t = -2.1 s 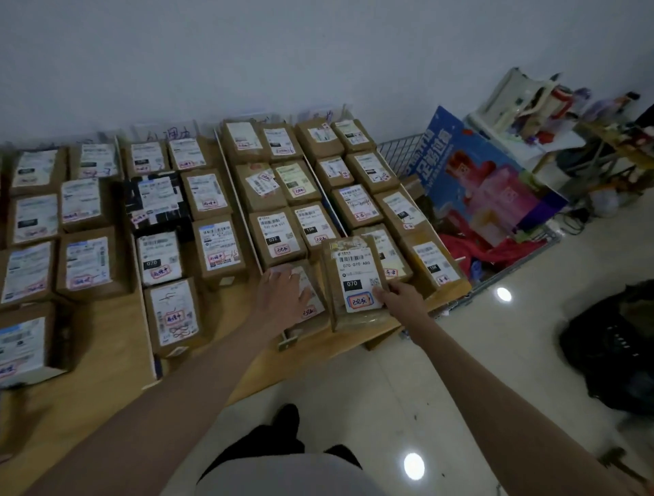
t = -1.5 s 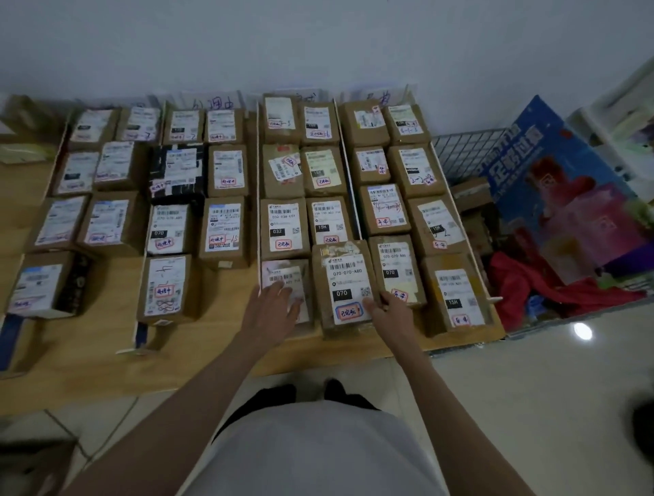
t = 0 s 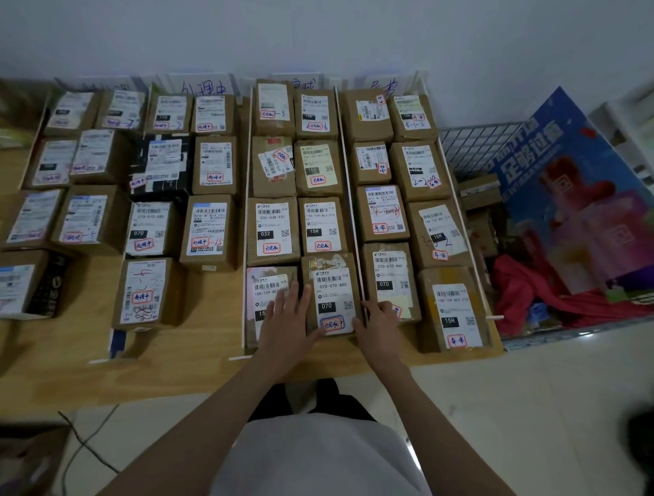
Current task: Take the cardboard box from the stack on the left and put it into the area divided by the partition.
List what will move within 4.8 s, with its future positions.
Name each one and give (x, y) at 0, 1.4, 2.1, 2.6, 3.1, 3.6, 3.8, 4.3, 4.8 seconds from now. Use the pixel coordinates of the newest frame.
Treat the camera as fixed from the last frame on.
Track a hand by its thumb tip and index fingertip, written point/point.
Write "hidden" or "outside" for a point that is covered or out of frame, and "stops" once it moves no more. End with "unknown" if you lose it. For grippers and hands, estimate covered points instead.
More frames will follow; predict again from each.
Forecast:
cardboard box with crosswise 150 label: (12, 104) (12, 104) (12, 104) (12, 104) (12, 104) (12, 104) (12, 104) (12, 104) outside
left hand: (327, 324)/(304, 280) (289, 320)/(273, 282) (96, 313)/(74, 287) outside outside outside outside outside outside
right hand: (355, 316)/(364, 300) (336, 315)/(344, 283) (212, 275)/(223, 244) (26, 338)/(53, 298) outside outside outside outside outside

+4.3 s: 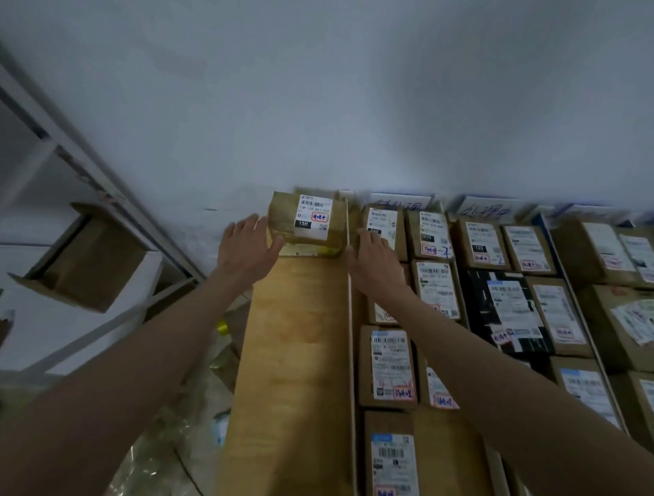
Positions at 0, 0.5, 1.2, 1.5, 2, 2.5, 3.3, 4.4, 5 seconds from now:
cardboard box with crosswise 150 label: (307, 217) (304, 225) (351, 246) (426, 290) (566, 403) outside outside outside outside
left hand: (279, 235)/(263, 215) (281, 217)/(267, 207) (326, 236)/(316, 225) (367, 312)/(358, 294) (481, 459)/(456, 417) outside outside outside outside/(470, 451)
right hand: (350, 245)/(358, 233) (327, 224)/(342, 211) (369, 260)/(371, 267) (447, 312)/(447, 323) (617, 453)/(601, 457) outside outside outside outside/(651, 448)

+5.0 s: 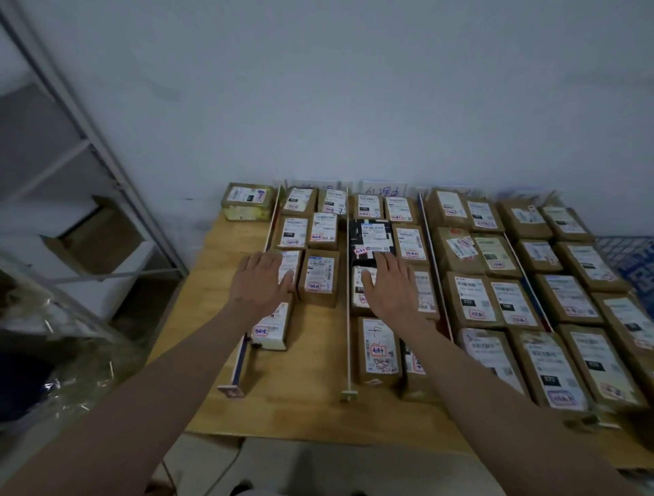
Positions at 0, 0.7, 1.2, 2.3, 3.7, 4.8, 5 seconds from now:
yellow-taped cardboard box with 010 label marked 8: (247, 200) (247, 200) (247, 200) (238, 224) (205, 255) (319, 322) (323, 326)
left hand: (288, 271)/(279, 253) (184, 252)/(181, 238) (202, 205)/(197, 198) (226, 209)/(227, 217) (172, 233)/(170, 255) (307, 303)/(295, 323) (314, 309)/(300, 325)
right hand: (366, 269)/(379, 251) (251, 256)/(270, 242) (248, 207)/(258, 199) (240, 216)/(249, 198) (238, 241)/(253, 233) (364, 287)/(369, 277) (370, 295)/(374, 287)

